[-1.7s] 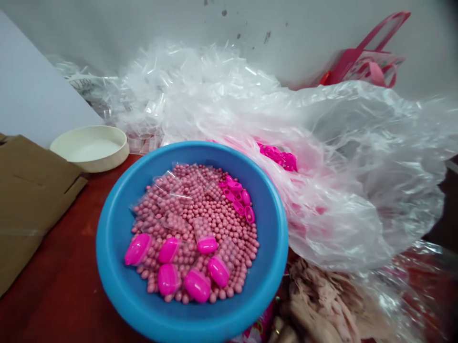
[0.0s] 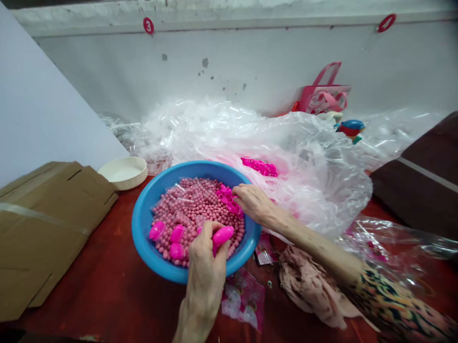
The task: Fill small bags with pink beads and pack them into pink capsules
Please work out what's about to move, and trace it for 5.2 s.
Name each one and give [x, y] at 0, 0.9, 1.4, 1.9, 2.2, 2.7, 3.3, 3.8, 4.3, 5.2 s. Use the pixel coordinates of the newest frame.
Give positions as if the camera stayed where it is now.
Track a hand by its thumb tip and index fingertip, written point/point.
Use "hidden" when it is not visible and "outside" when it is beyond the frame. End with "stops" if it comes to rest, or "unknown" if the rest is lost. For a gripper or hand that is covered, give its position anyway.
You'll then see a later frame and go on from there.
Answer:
clear container of pink beads: hidden hidden hidden hidden hidden [189, 213] [212, 219] [221, 231] [231, 246] [243, 269]
pink hinged capsule lid: hidden [229, 218] [223, 218] [221, 215] [222, 213] [221, 211] [235, 203] [238, 211] [235, 231] [251, 259]
left hand: [227, 238]/[229, 236] [176, 216]/[183, 217] [178, 218]/[184, 220] [190, 213]/[193, 217] [192, 213]/[198, 210] [197, 213]/[200, 203] [223, 221]/[217, 211] [229, 233]/[227, 221] [240, 247]/[245, 241] [256, 277]/[248, 253]
right hand: [233, 200]/[234, 200] [234, 220]/[230, 217] [230, 219]/[228, 216] [229, 214]/[228, 214] [227, 213]/[228, 213] [230, 211]/[231, 213] [243, 198]/[238, 209] [244, 213]/[237, 219] [255, 233]/[244, 232] [260, 257]/[243, 252]

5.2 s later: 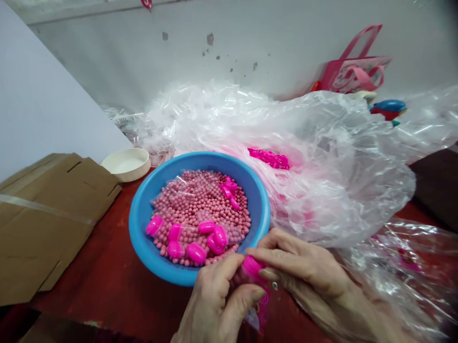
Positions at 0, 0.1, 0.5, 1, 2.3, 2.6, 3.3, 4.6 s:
clear container of pink beads: [243, 278] [244, 279] [277, 314] [308, 316] [302, 317] [308, 327] hidden hidden
pink hinged capsule lid: [253, 267] [254, 269] [285, 305] [316, 294] [307, 302] [315, 315] [302, 331] outside
left hand: [258, 286]/[250, 257] [260, 290]/[262, 277] [290, 322]/[294, 316] [303, 316]/[306, 284] unknown
right hand: [264, 267]/[243, 261] [267, 272]/[243, 267] [292, 293]/[289, 315] [335, 322]/[301, 300] [332, 338]/[316, 299] [337, 335]/[315, 305] [314, 326]/[298, 334] unknown

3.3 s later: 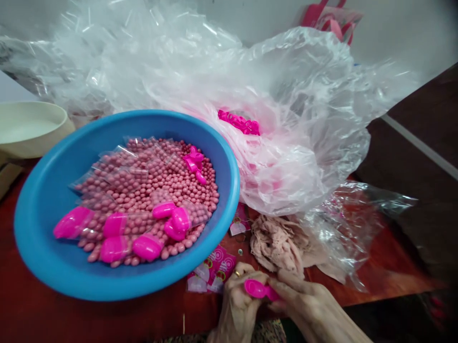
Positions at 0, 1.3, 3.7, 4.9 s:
clear container of pink beads: hidden hidden [284, 335] [254, 323]
pink hinged capsule lid: [262, 290] [263, 304] outside [269, 310]
left hand: [268, 280]/[272, 301] [269, 287]/[273, 311] [289, 338]/[293, 310] [282, 334]/[280, 330]

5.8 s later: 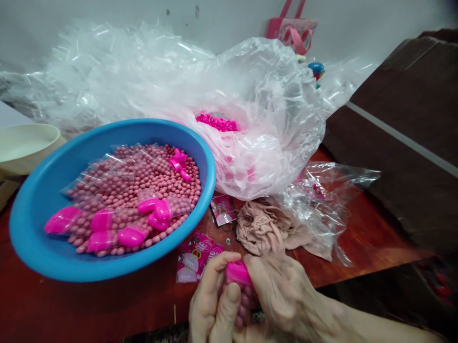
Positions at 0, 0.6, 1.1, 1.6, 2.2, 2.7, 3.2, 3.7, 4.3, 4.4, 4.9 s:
clear container of pink beads: [241, 301] [234, 294] [233, 295] [224, 280] [230, 281] [233, 277] [226, 273] [220, 279] [236, 297] [235, 296] [228, 292]
pink hinged capsule lid: [238, 273] [239, 270] [245, 265] [258, 276] [271, 245] [248, 246] [239, 239] [226, 262] [231, 261] [234, 261] [224, 257]
left hand: [234, 281]/[234, 257] [231, 276]/[236, 251] [231, 281]/[238, 256] [231, 274]/[231, 254] [231, 289]/[228, 256] [236, 286]/[235, 267] [235, 272]/[230, 260] [228, 279]/[220, 264] [231, 288]/[237, 274] [232, 278]/[241, 269] [227, 274]/[227, 262]
right hand: [240, 287]/[250, 301] [257, 277]/[233, 264] [259, 261]/[247, 274] [252, 285]/[226, 259] [251, 250]/[259, 259] [241, 248]/[240, 264] [233, 247]/[232, 255] [247, 287]/[222, 255] [255, 284]/[233, 268] [247, 269]/[233, 263] [236, 305]/[226, 270]

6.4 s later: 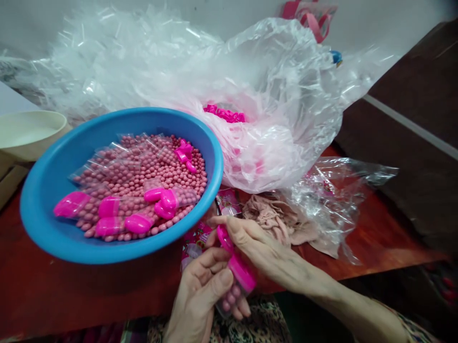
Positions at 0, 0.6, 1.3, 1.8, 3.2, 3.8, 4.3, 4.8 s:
clear container of pink beads: [233, 293] [216, 279] [206, 271] [225, 262] hidden [271, 277] [265, 275] [258, 272]
pink hinged capsule lid: [237, 261] [230, 259] [215, 252] [220, 245] [267, 302] [286, 275] [280, 271] [273, 267]
left hand: [233, 264]/[233, 260] [233, 268]/[225, 243] [219, 253]/[214, 243] [225, 255]/[214, 240] [249, 279]/[258, 266] [272, 281]/[269, 258] [255, 260]/[261, 241] [258, 261]/[268, 237]
right hand: [238, 218]/[217, 227] [227, 288]/[233, 231] [220, 272]/[214, 236] [241, 264]/[226, 234] [251, 246]/[242, 262] [261, 224]/[243, 237] [244, 251]/[237, 235] [243, 243]/[235, 236]

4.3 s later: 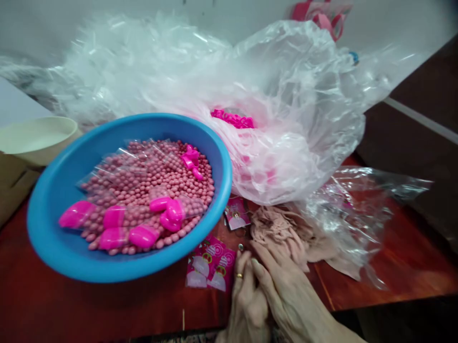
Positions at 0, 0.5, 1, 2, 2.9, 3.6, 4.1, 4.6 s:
clear container of pink beads: [276, 297] [269, 294] [263, 290] [167, 183] [192, 204] [192, 204] hidden hidden
pink hinged capsule lid: [294, 294] [286, 289] [280, 285] [176, 176] [193, 193] [193, 193] hidden hidden
pink hinged capsule lid: hidden hidden hidden [186, 152] [178, 140] [193, 131] [187, 151] [179, 150]
clear container of pink beads: hidden hidden hidden hidden hidden [153, 148] [164, 173] [166, 171]
left hand: [264, 277]/[271, 256] [267, 278]/[279, 253] [278, 295]/[278, 299] [177, 182]/[183, 178] [177, 158]/[177, 149] [171, 148]/[169, 142] [191, 166]/[153, 142] [182, 162]/[177, 163]
right hand: [252, 267]/[245, 247] [252, 258]/[243, 249] [254, 245]/[242, 257] [184, 171]/[184, 162] [172, 141]/[173, 146] [184, 124]/[183, 127] [189, 172]/[181, 172] [192, 185]/[179, 166]

